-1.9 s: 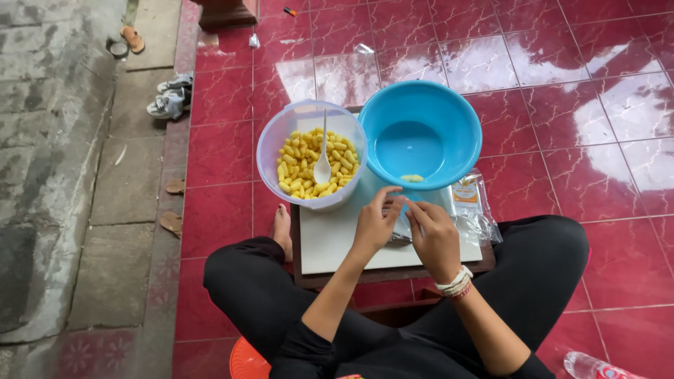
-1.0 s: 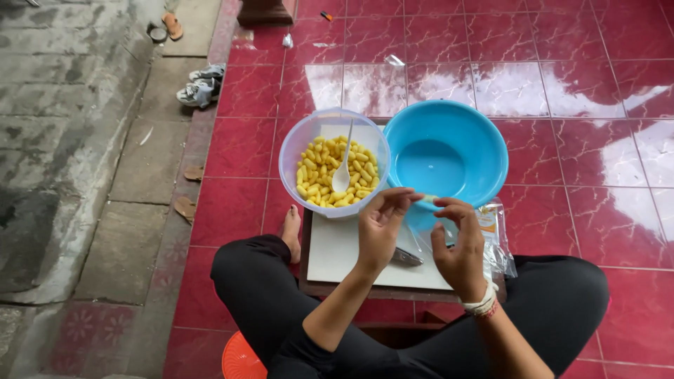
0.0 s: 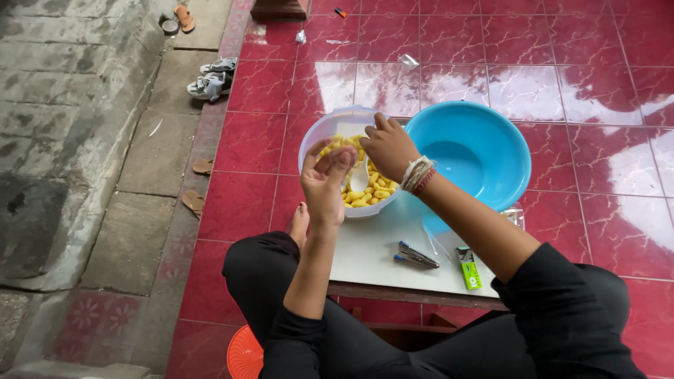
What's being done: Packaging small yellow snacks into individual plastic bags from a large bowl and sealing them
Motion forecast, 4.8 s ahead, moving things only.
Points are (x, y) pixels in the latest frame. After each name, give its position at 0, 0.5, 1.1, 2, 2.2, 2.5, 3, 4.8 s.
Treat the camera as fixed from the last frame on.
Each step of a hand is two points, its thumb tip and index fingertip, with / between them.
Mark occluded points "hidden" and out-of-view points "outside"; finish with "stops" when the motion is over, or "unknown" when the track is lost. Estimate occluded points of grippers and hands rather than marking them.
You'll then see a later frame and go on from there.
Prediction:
white plastic spoon: (362, 168) (358, 151) (357, 166) (356, 187) (353, 183) (348, 181) (361, 162) hidden
small clear plastic bag for yellow snacks: (337, 163) (327, 157) (328, 155) (324, 155) (312, 154) (303, 153) (309, 153) (343, 147)
left hand: (347, 154)/(329, 140) (336, 154)/(314, 138) (341, 153)/(318, 136) (337, 150)/(315, 137) (323, 147)/(301, 135) (315, 146)/(292, 134) (319, 151)/(299, 136) (342, 156)/(333, 135)
right hand: (371, 148)/(366, 147) (376, 142)/(379, 147) (359, 153)/(363, 162) (362, 180)/(360, 179) (360, 175)/(353, 177) (358, 173)/(353, 173) (375, 156)/(371, 154) unknown

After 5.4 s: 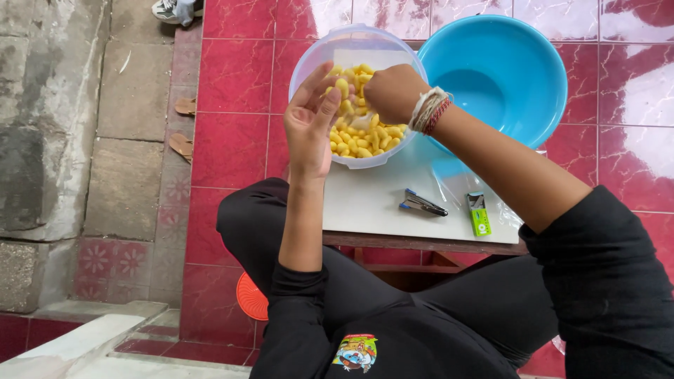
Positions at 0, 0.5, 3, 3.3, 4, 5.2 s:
white plastic spoon: (364, 119) (359, 121) hidden (391, 58) hidden (377, 117)
small clear plastic bag for yellow snacks: (338, 92) (331, 93) (351, 89) (342, 87) (372, 110) (405, 142)
left hand: (338, 93)/(329, 65) (340, 97)/(321, 65) (341, 93)/(337, 63) (333, 93)/(330, 66) (360, 108)/(363, 80) (410, 138)/(393, 102)
right hand: (385, 103)/(389, 109) (369, 110)/(366, 109) unknown

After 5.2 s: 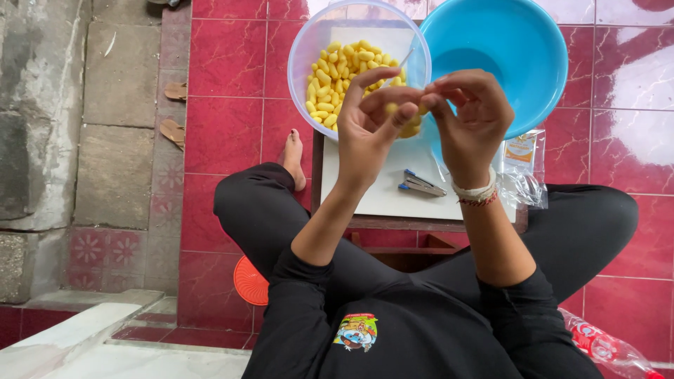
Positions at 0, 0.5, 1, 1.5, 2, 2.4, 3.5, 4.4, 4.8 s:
small clear plastic bag for yellow snacks: (406, 116) (411, 135) (435, 136) (446, 139) (475, 162) (451, 167) (437, 175) (427, 172) (428, 170)
left hand: (413, 111)/(395, 74) (407, 104)/(402, 80) (447, 133)/(431, 81) (445, 132)/(438, 97) (482, 147)/(483, 132) (453, 151)/(454, 145) (438, 158)/(444, 150) (418, 159)/(424, 157) (421, 158)/(426, 159)
right hand: (425, 93)/(442, 87) (419, 121)/(449, 85) (445, 110)/(476, 92) (454, 120)/(481, 94) (481, 144)/(498, 137) (454, 154)/(470, 129) (453, 166)/(453, 151) (443, 159)/(435, 159) (438, 161)/(437, 154)

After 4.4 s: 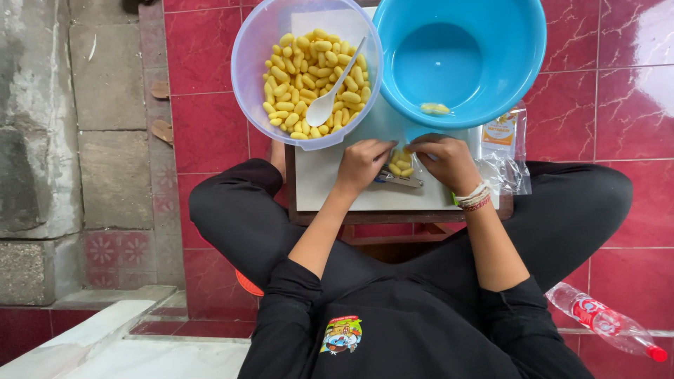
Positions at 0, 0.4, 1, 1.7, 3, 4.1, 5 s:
small clear plastic bag for yellow snacks: (401, 162) (401, 161) (401, 169) (400, 168) (390, 150) (382, 140) (383, 144)
small metal and blue stapler: (399, 179) (399, 179) (399, 179) (399, 179) (399, 179) (399, 179) (413, 156)
left hand: (391, 149)/(397, 147) (393, 148)/(397, 149) (400, 159)/(401, 151) (401, 154)/(401, 152) (405, 162)/(396, 122) (398, 152)/(384, 117) (401, 157)/(389, 120)
right hand: (417, 148)/(408, 149) (410, 151)/(409, 144) (409, 160)/(409, 147) (415, 159)/(414, 154) (410, 148)/(412, 146) (416, 137)/(411, 136) (409, 169)/(407, 143)

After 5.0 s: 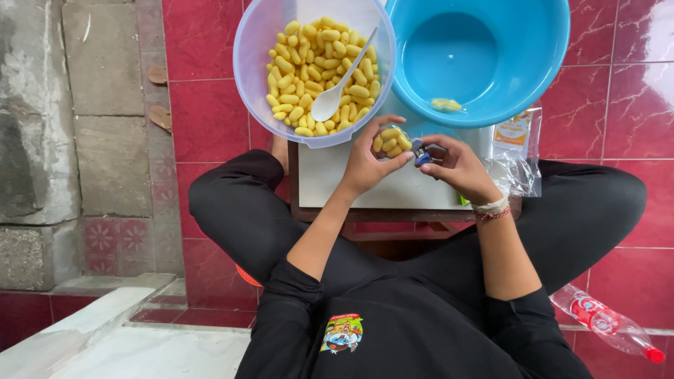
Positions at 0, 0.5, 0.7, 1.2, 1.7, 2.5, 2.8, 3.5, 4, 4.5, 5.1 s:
small clear plastic bag for yellow snacks: (393, 142) (394, 143) (394, 143) (398, 148) (396, 143) (402, 132) (407, 128) (399, 119) (400, 121) (405, 124) (410, 126)
small metal and blue stapler: (423, 155) (423, 152) (422, 153) (420, 156) (417, 150) (426, 144) (430, 143) (414, 148) stops
left hand: (411, 156)/(400, 117) (411, 157)/(405, 120) (412, 159)/(407, 121) (414, 163)/(412, 124) (409, 162)/(405, 120) (402, 153)/(397, 135) (402, 152)/(398, 131) (402, 139)/(392, 126) (399, 140)/(392, 126) (401, 142)/(395, 124) (399, 144)/(398, 126)
right hand: (419, 169)/(416, 141) (420, 166)/(418, 138) (418, 168)/(417, 140) (416, 164)/(418, 142) (412, 156)/(415, 140) (421, 145)/(422, 136) (422, 144)/(425, 135) (411, 156)/(413, 136) (408, 153)/(412, 136) stops

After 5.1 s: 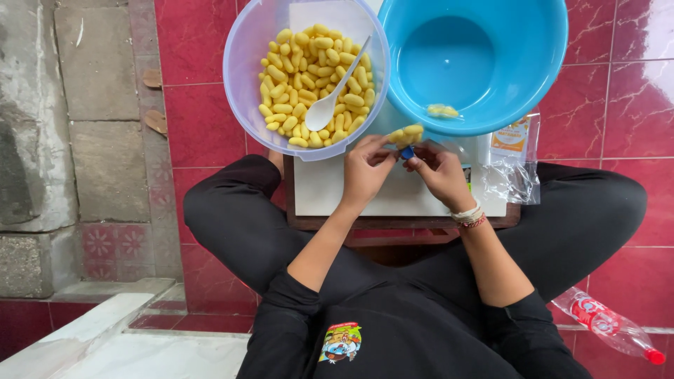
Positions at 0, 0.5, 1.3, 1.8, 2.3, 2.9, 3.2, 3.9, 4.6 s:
small clear plastic bag for yellow snacks: (405, 136) (393, 126) (404, 139) (405, 155) (394, 138) (442, 120) (445, 71) stops
small metal and blue stapler: (409, 155) (415, 159) (413, 169) (411, 169) (421, 173) (471, 162) (471, 158) (392, 175) (389, 191)
empty small clear plastic bag: (437, 167) (437, 167) (437, 167) (437, 167) (437, 167) (437, 167) (437, 167) (437, 167) (429, 181)
left hand: (394, 153)/(394, 135) (393, 149)/(382, 127) (401, 158)/(394, 136) (393, 162)/(405, 143) (400, 163)/(396, 139) (405, 162)/(397, 122) (407, 159)/(404, 134) (388, 140)/(390, 129) (393, 145)/(396, 136)
right hand: (407, 157)/(406, 148) (421, 150)/(410, 144) (409, 162)/(406, 148) (406, 163)/(409, 152) (433, 159)/(420, 150) (451, 139)/(458, 135) (451, 134)/(455, 132) (385, 181)/(397, 159) (427, 156)/(432, 152)

